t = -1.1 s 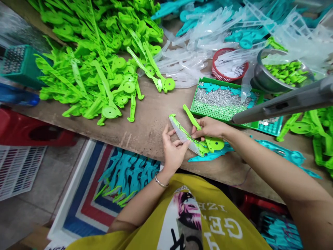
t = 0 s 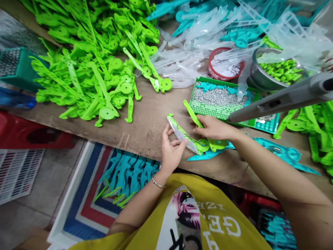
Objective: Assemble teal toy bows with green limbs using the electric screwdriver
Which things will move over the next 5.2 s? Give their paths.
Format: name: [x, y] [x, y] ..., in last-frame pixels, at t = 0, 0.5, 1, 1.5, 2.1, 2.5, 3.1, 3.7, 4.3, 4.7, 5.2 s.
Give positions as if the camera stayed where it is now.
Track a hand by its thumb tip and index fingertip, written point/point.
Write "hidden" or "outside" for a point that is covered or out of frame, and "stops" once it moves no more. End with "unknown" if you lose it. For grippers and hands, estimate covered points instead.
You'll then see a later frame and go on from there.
green limb cover: [202, 128] [182, 132] [176, 128] [178, 125] [182, 123] [183, 124] [182, 123] [202, 117] [198, 141] [198, 129] [175, 126]
green limb base half: [187, 136] hidden hidden hidden [179, 128] [179, 129] [178, 127] [187, 138] [186, 135] [185, 136] hidden
translucent plastic blade: [181, 138] [180, 137] [175, 133] [176, 131] [177, 133] [177, 133] [176, 132] [183, 140] [181, 138] [182, 138] [175, 132]
left hand: [186, 139]/[170, 124] [180, 124]/[172, 118] [164, 118]/[161, 108] [167, 115]/[164, 107] [166, 114]/[163, 108] [172, 116]/[170, 112] stops
right hand: [194, 131]/[193, 128] [188, 144]/[184, 135] [184, 140]/[181, 132] [186, 137]/[183, 129] [182, 143]/[186, 136] [183, 143]/[185, 135] [182, 143]/[185, 135] [200, 135]/[199, 134] [203, 156]/[203, 155] [200, 145]/[199, 132] [182, 140]/[180, 126]

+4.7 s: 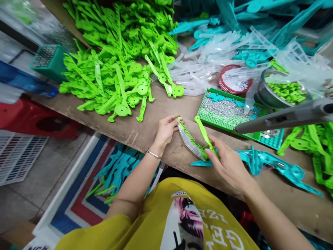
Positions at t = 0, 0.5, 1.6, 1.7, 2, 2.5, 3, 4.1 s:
green limb cover: [205, 135] [183, 130] [183, 130] [183, 130] [184, 130] [191, 140] [192, 139] [192, 134]
translucent plastic blade: [188, 142] [182, 135] [182, 136] [182, 136] [184, 137] [188, 145] [189, 144] [188, 137]
left hand: [182, 119]/[180, 116] [181, 118]/[180, 117] [180, 124]/[179, 117] [180, 124]/[179, 117] [184, 120]/[180, 117] [182, 121]/[178, 116] [185, 122]/[178, 119] [211, 151]/[203, 144]
right hand: [206, 150]/[205, 138] [189, 143]/[188, 130] [188, 144]/[188, 132] [188, 144]/[187, 132] [189, 143]/[188, 131] [192, 144]/[191, 144] [191, 147]/[191, 146] [200, 135]/[204, 141]

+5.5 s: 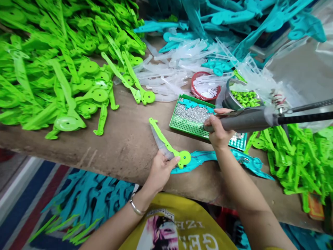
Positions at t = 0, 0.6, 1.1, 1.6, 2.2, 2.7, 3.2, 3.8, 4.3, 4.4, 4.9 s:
green limb cover: [169, 147] [166, 147] [162, 151] [160, 149] [164, 145] [163, 148] [157, 145] [158, 151] [169, 151] stops
translucent plastic blade: [162, 147] [160, 148] [156, 151] [155, 150] [158, 147] [155, 146] [152, 147] [152, 150] [164, 155] stops
gray electric screwdriver: [243, 121] [255, 125] hidden hidden [230, 119] [242, 132] [203, 143] [209, 159] [248, 129] [237, 122] [206, 105]
left hand: [183, 157]/[175, 149] [184, 158]/[175, 150] [183, 159]/[174, 152] [182, 159]/[175, 153] [182, 157]/[172, 147] [178, 149]/[173, 147] [177, 149]/[172, 146] [178, 151]/[171, 146] [163, 127]/[158, 125] [163, 126]/[158, 124] [163, 127]/[159, 126]

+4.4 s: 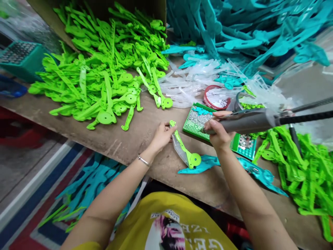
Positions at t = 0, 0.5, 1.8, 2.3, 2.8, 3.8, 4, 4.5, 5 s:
green limb cover: [184, 147] [183, 148] [177, 145] [180, 147] [184, 149] [158, 132] stops
translucent plastic blade: [180, 150] [179, 150] [172, 149] [175, 151] [179, 152] [156, 135] stops
teal bow body: [216, 161] [216, 161] [216, 161] [216, 161] [216, 161] [216, 169] [210, 166] [213, 167] [210, 166]
gray electric screwdriver: [245, 123] [220, 110] [189, 103] [170, 103] [224, 116] [267, 134] stops
left hand: [178, 127]/[173, 125] [177, 128]/[174, 127] [180, 125]/[174, 127] [179, 128]/[175, 125] [176, 129]/[171, 125] [176, 162]/[182, 150] [172, 161]/[180, 147] [193, 176]/[206, 165] [205, 182]/[214, 160]
right hand: [211, 120]/[214, 116] [195, 112]/[198, 109] [167, 110]/[169, 109] [156, 118]/[162, 118] [196, 126]/[198, 118] [281, 177]/[272, 169] [292, 163]/[284, 155] [299, 163]/[300, 159] [256, 180]/[258, 184]

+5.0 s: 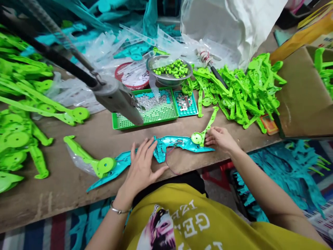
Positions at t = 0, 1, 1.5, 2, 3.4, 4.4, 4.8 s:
teal bow body: [159, 149] [160, 151] [160, 151] [159, 150] [140, 154] [143, 150] [142, 150]
green limb half with round hub: [207, 128] [208, 134] [207, 134] [206, 135] [206, 135] [195, 141] [197, 146]
thin red wire: [170, 167] [170, 167] [170, 167] [170, 167] [177, 151] [176, 133] [174, 132]
left hand: [166, 164]/[160, 141] [160, 160]/[159, 144] [162, 165]/[159, 143] [163, 163]/[157, 142] [173, 150]/[180, 147] [193, 159]/[191, 142] [195, 168]/[192, 150]
right hand: [205, 131]/[208, 133] [207, 138]/[208, 139] [206, 145]/[207, 146] [199, 180]/[195, 180] [182, 157]/[181, 152] [195, 139]/[198, 137] [195, 140]/[196, 133]

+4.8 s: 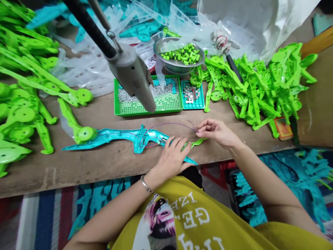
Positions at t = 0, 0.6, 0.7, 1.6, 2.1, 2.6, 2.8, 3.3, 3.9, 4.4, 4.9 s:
green limb half with round hub: [198, 142] [200, 142] [199, 142] [199, 142] [199, 142] [199, 142] [199, 142] [199, 142] [203, 140] [206, 136] [210, 132]
thin red wire: [176, 124] [178, 127] [175, 130] [159, 163] [159, 155] [173, 145] [160, 146] [158, 165] [148, 156] [150, 159] [148, 148]
left hand: [194, 164]/[192, 146] [201, 166]/[199, 145] [201, 166]/[199, 145] [199, 167]/[197, 147] [200, 167]/[198, 147] [198, 167]/[200, 143] [198, 166]/[200, 142] [196, 167]/[200, 149] [185, 174]/[192, 173] [198, 151]/[200, 141] [195, 151]/[197, 150]
right hand: [197, 136]/[199, 128] [198, 140]/[197, 136] [199, 140]/[197, 139] [200, 139]/[198, 134] [199, 141]/[197, 134] [201, 139]/[199, 133] [204, 140]/[199, 134] [205, 144]/[198, 143] [200, 149]/[195, 138] [206, 138]/[205, 132] [212, 136]/[212, 136]

